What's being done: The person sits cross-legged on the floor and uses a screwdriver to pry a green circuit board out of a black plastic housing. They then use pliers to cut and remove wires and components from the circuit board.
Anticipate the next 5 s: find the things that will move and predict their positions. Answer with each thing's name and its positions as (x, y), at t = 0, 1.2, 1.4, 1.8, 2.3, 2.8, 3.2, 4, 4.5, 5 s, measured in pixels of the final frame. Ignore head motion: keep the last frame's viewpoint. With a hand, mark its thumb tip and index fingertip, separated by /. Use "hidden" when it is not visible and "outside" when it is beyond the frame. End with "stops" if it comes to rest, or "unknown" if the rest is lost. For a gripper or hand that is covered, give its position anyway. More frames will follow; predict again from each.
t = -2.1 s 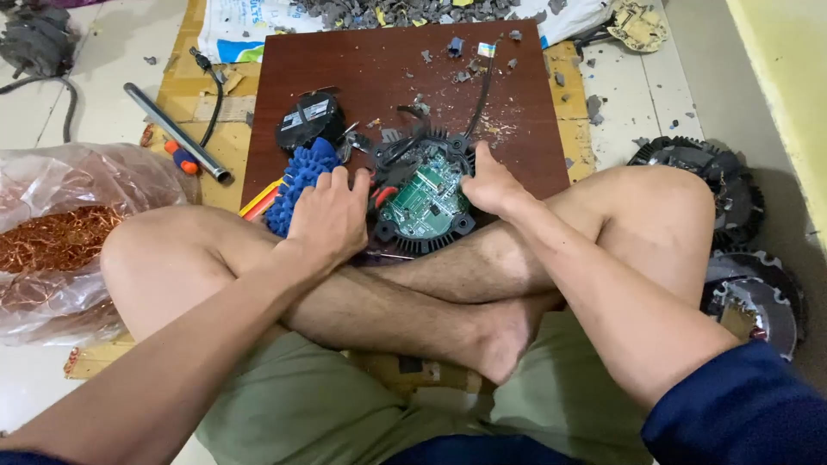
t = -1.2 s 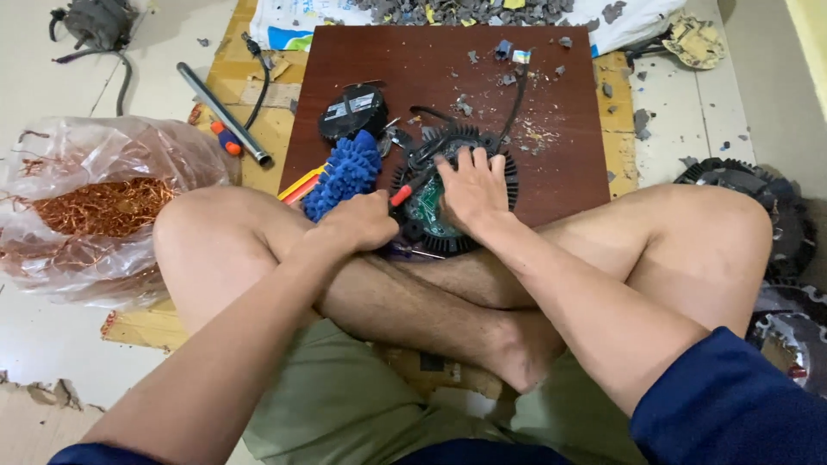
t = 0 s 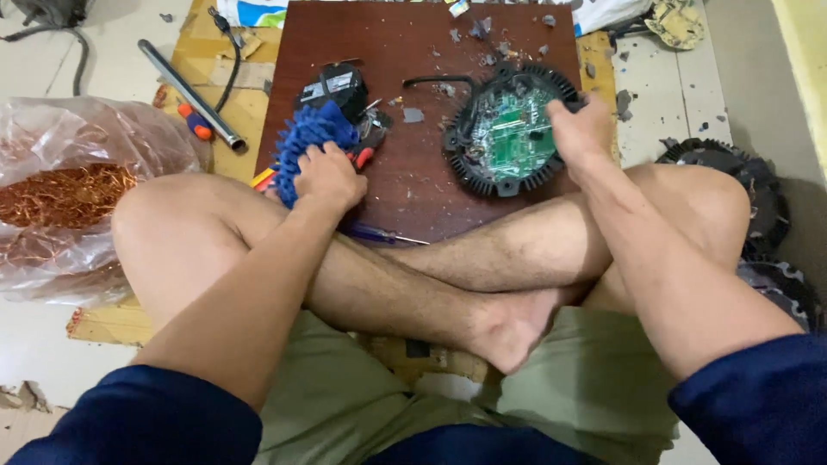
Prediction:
black finned housing with green circuit board: (512, 132) (521, 139) (520, 137) (519, 140) (518, 143) (523, 143) (518, 145) (517, 143) (513, 150) (512, 158)
purple-handled screwdriver: (381, 235) (480, 134) (479, 157) (475, 147) (477, 133) (480, 129) (461, 152) (468, 153) (457, 149) (430, 168)
left hand: (356, 176)/(329, 154) (463, 166)/(472, 147) (460, 164)/(471, 156) (457, 159)/(464, 154) (459, 151)/(466, 145) (466, 152)/(453, 144) (450, 168)/(453, 158) (453, 167)/(457, 159) (441, 173)/(450, 164) (415, 171)/(426, 167)
right hand: (553, 107)/(564, 104) (564, 113)/(575, 79) (560, 112)/(572, 77) (558, 114)/(567, 78) (557, 115)/(563, 80) (562, 113)/(566, 82) (560, 116)/(567, 82) (559, 116)/(566, 84) (554, 126)/(561, 96) (548, 135)/(551, 113)

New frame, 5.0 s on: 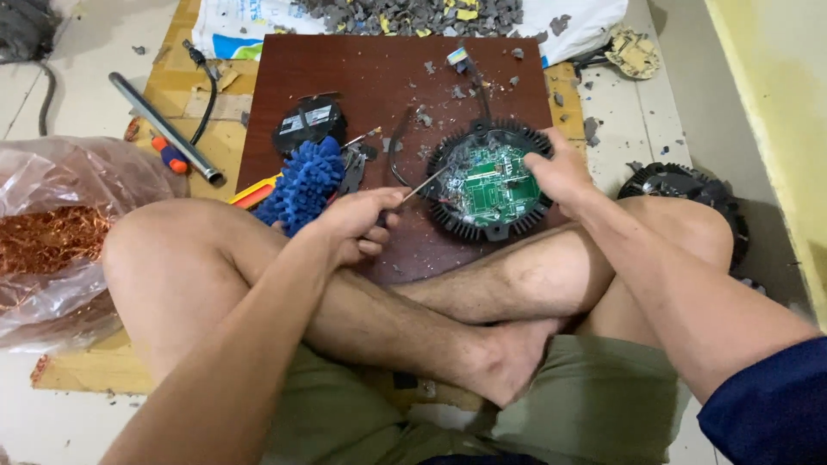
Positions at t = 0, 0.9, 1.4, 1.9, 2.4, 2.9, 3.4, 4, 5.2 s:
purple-handled screwdriver: (413, 192) (424, 205) (419, 199) (424, 207) (425, 204) (442, 200) (445, 196) (449, 193) (437, 176)
left hand: (398, 195)/(408, 190) (411, 227)/(421, 218) (411, 197)/(418, 204) (415, 227)/(424, 215) (417, 217)/(426, 206) (434, 228)/(441, 209) (443, 207)/(447, 200) (436, 198)/(444, 192) (424, 189)/(431, 183)
right hand: (525, 160)/(527, 138) (522, 159)/(523, 137) (525, 157)/(526, 132) (500, 142)/(534, 143) (502, 151)/(523, 147) (509, 152)/(527, 140) (516, 150)/(532, 144) (515, 150)/(533, 146) (511, 155)/(526, 147)

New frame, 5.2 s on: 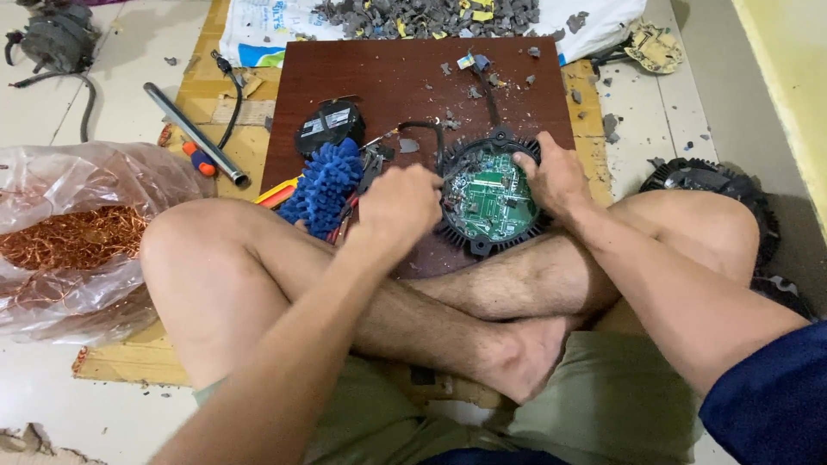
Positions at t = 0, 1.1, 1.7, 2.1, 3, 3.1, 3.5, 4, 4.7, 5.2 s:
purple-handled screwdriver: (443, 181) (416, 187) (426, 184) (415, 194) (427, 197) (426, 196) (422, 192) (417, 188) stops
left hand: (431, 194)/(437, 188) (400, 199)/(413, 191) (412, 188)/(403, 196) (399, 200)/(388, 208) (413, 216)/(409, 230) (418, 210)/(417, 214) (430, 190)/(428, 199) (386, 207)/(406, 193) (397, 185)/(405, 189) (389, 187)/(403, 193)
right hand: (517, 159)/(532, 150) (503, 162)/(517, 151) (501, 163)/(516, 154) (501, 165)/(513, 158) (463, 168)/(486, 148) (470, 170)/(486, 149) (501, 181)/(515, 143) (515, 170)/(512, 141) (507, 172)/(509, 146) (506, 174)/(507, 149)

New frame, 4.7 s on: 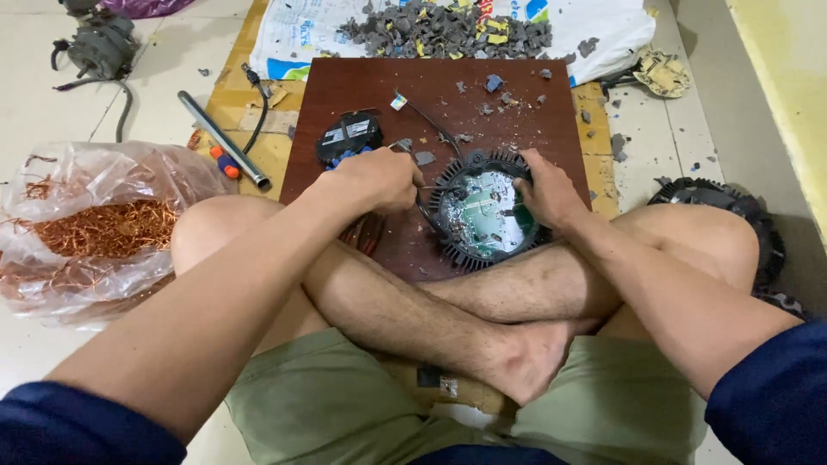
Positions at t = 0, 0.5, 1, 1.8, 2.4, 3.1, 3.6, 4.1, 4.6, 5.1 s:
black finned housing with green circuit board: (487, 209) (487, 210) (491, 208) (490, 210) (504, 200) (497, 209) (494, 205) (498, 197) stops
purple-handled screwdriver: (424, 187) (426, 186) (423, 180) (426, 192) (426, 186) (427, 179) (413, 161) (398, 142) (374, 170) (383, 173)
left hand: (411, 189)/(418, 194) (403, 191)/(415, 198) (407, 193)/(418, 193) (411, 208)/(409, 209) (491, 205)/(487, 204) (403, 168)/(388, 186) (464, 157)/(460, 167) (381, 163)/(367, 183) (375, 189)/(361, 194) (378, 205)/(368, 201)
right hand: (516, 183)/(518, 159) (515, 184)/(516, 161) (513, 178)/(516, 158) (497, 186)/(511, 176) (514, 178)/(523, 167) (516, 157)/(531, 166) (519, 155)/(525, 167) (537, 151)/(553, 141) (466, 179)/(483, 174) (528, 197)/(550, 185)

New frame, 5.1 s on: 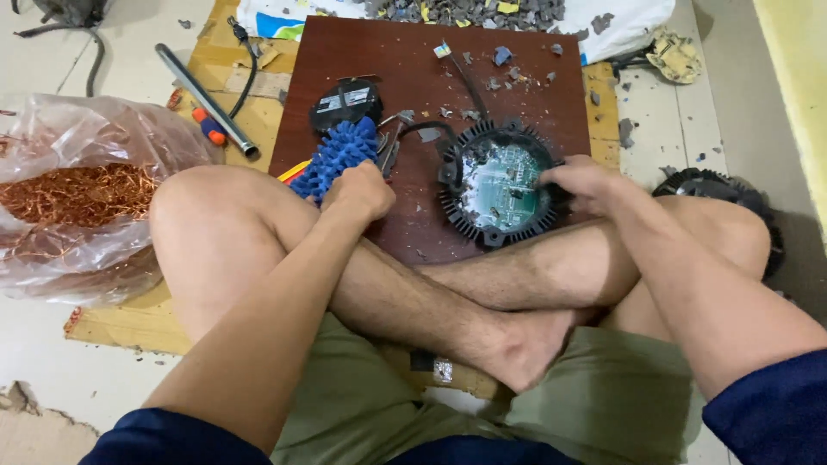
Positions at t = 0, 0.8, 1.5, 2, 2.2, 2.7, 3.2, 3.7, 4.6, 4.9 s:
black finned housing with green circuit board: (501, 182) (504, 110) (529, 160) (523, 173) (522, 173) (519, 174) (513, 168) (514, 170) (482, 177) (491, 170)
red-handled pliers: (386, 161) (386, 161) (386, 161) (386, 161) (386, 161) (419, 170) (449, 170) (657, 202) (560, 182) (520, 194)
purple-handled screwdriver: (389, 155) (355, 161) (373, 150) (391, 149) (409, 153) (485, 162) stops
left hand: (376, 187)/(365, 181) (381, 185)/(372, 186) (356, 167)/(357, 174) (357, 180)/(355, 185) (365, 183)/(355, 182) (365, 173)/(354, 179) (369, 182)/(351, 183) (442, 210)/(435, 215) (411, 186)/(394, 194) (426, 198)/(417, 208)
right hand: (532, 183)/(554, 170) (517, 147)/(524, 91) (566, 143)/(576, 134) (547, 156)/(558, 151) (549, 151)/(568, 143) (549, 158)/(561, 147) (564, 148)/(567, 115) (555, 137)/(552, 98) (506, 132)/(494, 102) (508, 134)/(492, 105)

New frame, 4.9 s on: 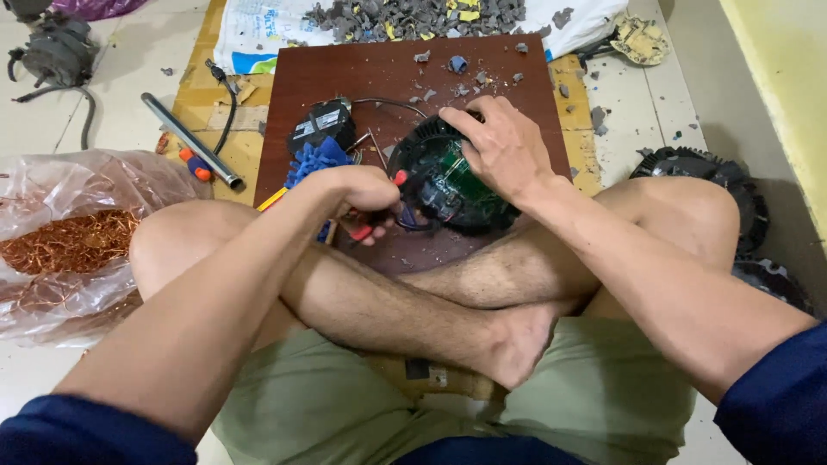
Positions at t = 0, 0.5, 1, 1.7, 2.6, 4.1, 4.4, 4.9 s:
black finned housing with green circuit board: (455, 174) (470, 173) (466, 178) (480, 185) (472, 188) (463, 185) (455, 180) (455, 180)
red-handled pliers: (385, 207) (397, 209) (404, 220) (407, 223) (396, 227) (414, 249) (408, 240) (400, 233)
left hand: (397, 209)/(391, 220) (415, 199)/(416, 223) (411, 218)/(400, 227) (417, 207)/(414, 216) (408, 218)/(399, 222) (442, 214)/(420, 220) (422, 204)/(421, 218) (420, 206)/(403, 212)
right hand: (467, 138)/(446, 112) (479, 126)/(464, 99) (475, 134)/(465, 110) (454, 182)/(452, 180) (440, 200)/(455, 183) (487, 142)/(501, 150) (481, 165)/(502, 141) (480, 165)/(496, 146)

